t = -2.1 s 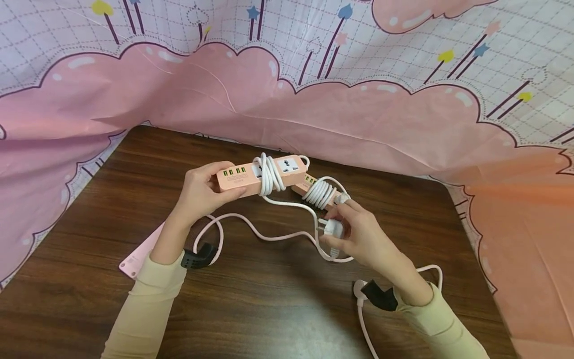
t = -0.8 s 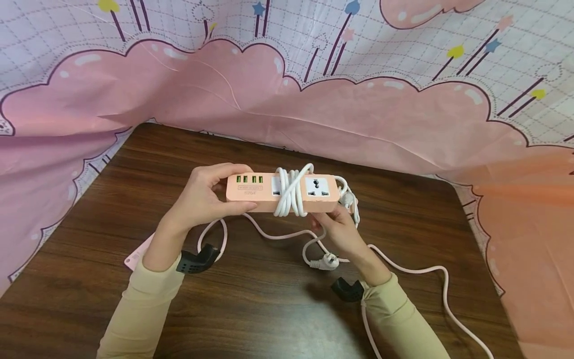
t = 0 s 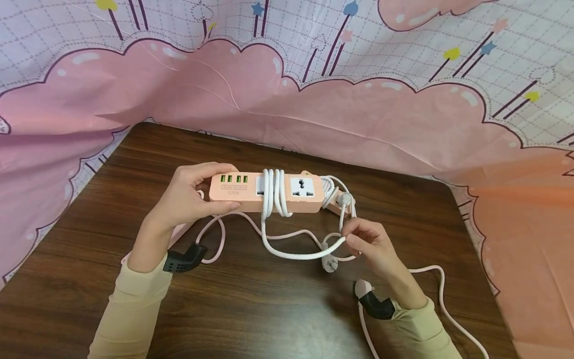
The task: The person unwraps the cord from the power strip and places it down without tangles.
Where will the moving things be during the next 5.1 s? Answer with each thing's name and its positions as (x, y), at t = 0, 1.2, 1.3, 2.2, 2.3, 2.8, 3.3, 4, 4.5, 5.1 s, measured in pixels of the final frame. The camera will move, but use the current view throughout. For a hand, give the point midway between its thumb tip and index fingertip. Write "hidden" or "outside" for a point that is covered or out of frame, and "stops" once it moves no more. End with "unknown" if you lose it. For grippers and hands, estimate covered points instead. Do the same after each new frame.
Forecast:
peach power strip with white cord: (267, 190) (243, 181) (240, 178) (234, 173) (234, 173) (239, 175) (242, 178) (250, 184) (253, 190) (253, 188)
left hand: (243, 191) (221, 183) (217, 181) (209, 175) (209, 175) (214, 177) (218, 179) (225, 183) (229, 187) (231, 187)
right hand: (345, 235) (450, 225) (450, 230) (403, 258) (400, 262) (378, 295) (354, 273) (309, 212) (331, 185) (365, 203)

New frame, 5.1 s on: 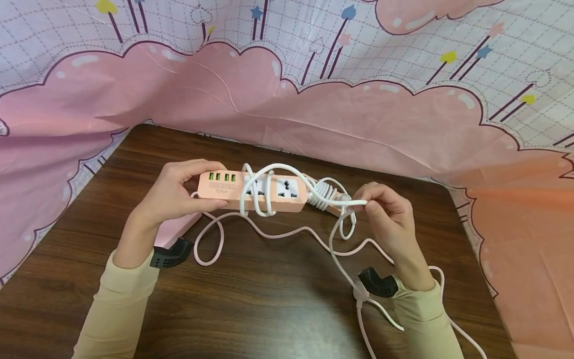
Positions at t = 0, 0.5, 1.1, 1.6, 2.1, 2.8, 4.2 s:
peach power strip with white cord: (252, 189) (244, 174) (247, 183) (246, 185) (223, 179) (189, 167) (198, 171)
left hand: (230, 188) (221, 177) (224, 184) (222, 186) (200, 180) (169, 173) (176, 176)
right hand: (364, 204) (330, 250) (348, 197) (405, 181) (452, 196) (430, 235) (384, 276)

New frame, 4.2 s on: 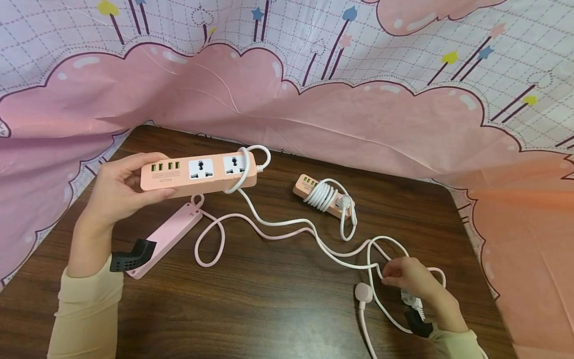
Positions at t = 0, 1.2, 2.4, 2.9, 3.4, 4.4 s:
peach power strip with white cord: (199, 173) (210, 178) (181, 174) (167, 177) (165, 183) (166, 192)
left hand: (177, 178) (187, 180) (162, 178) (153, 181) (153, 186) (156, 196)
right hand: (385, 277) (299, 236) (378, 212) (349, 229) (325, 231) (330, 228)

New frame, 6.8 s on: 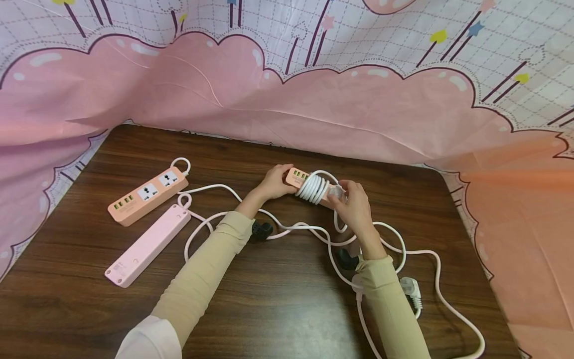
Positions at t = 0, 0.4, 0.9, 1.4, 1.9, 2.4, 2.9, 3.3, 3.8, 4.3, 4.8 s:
peach power strip with white cord: (314, 188) (314, 191) (311, 192) (303, 184) (303, 184) (300, 192) (299, 187) (302, 187) (283, 178) (274, 178) (251, 160)
left hand: (298, 177) (300, 186) (297, 187) (288, 180) (284, 180) (283, 187) (281, 185) (282, 185) (266, 178) (253, 175) (232, 163)
right hand: (338, 189) (339, 187) (343, 182) (336, 180) (330, 176) (324, 190) (330, 182) (336, 184) (341, 197) (422, 167) (458, 199)

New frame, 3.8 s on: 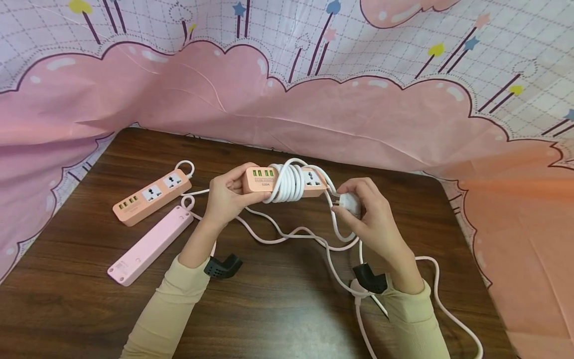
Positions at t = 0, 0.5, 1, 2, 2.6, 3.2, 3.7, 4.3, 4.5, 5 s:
peach power strip with white cord: (285, 182) (276, 181) (255, 163) (262, 166) (269, 170) (275, 174) (276, 178) (275, 179) (270, 171) (268, 185)
left hand: (268, 181) (256, 178) (236, 166) (237, 166) (245, 170) (248, 173) (250, 177) (249, 177) (243, 172) (242, 181)
right hand: (341, 201) (419, 172) (454, 204) (388, 248) (371, 234) (300, 204) (305, 196) (361, 195) (353, 210) (383, 175)

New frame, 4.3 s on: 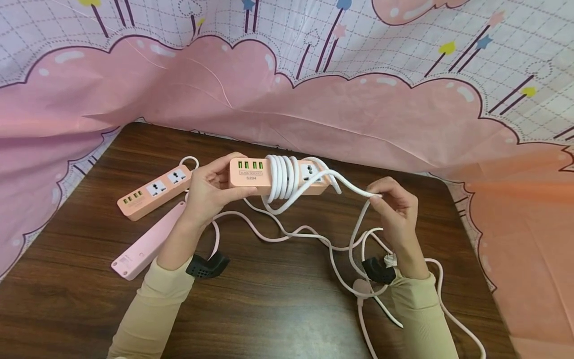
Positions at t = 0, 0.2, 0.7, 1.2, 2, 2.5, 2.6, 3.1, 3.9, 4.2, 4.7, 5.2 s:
peach power strip with white cord: (281, 177) (276, 169) (273, 182) (252, 166) (213, 149) (215, 151) (215, 151) (227, 158) (244, 165) (247, 168) (245, 171) (229, 161)
left hand: (255, 175) (249, 169) (248, 177) (229, 167) (190, 153) (193, 154) (194, 155) (203, 159) (220, 166) (223, 168) (221, 170) (206, 161)
right hand: (368, 194) (359, 210) (390, 175) (461, 187) (422, 221) (397, 237) (396, 238) (385, 233) (293, 199) (297, 197) (333, 184) (333, 199)

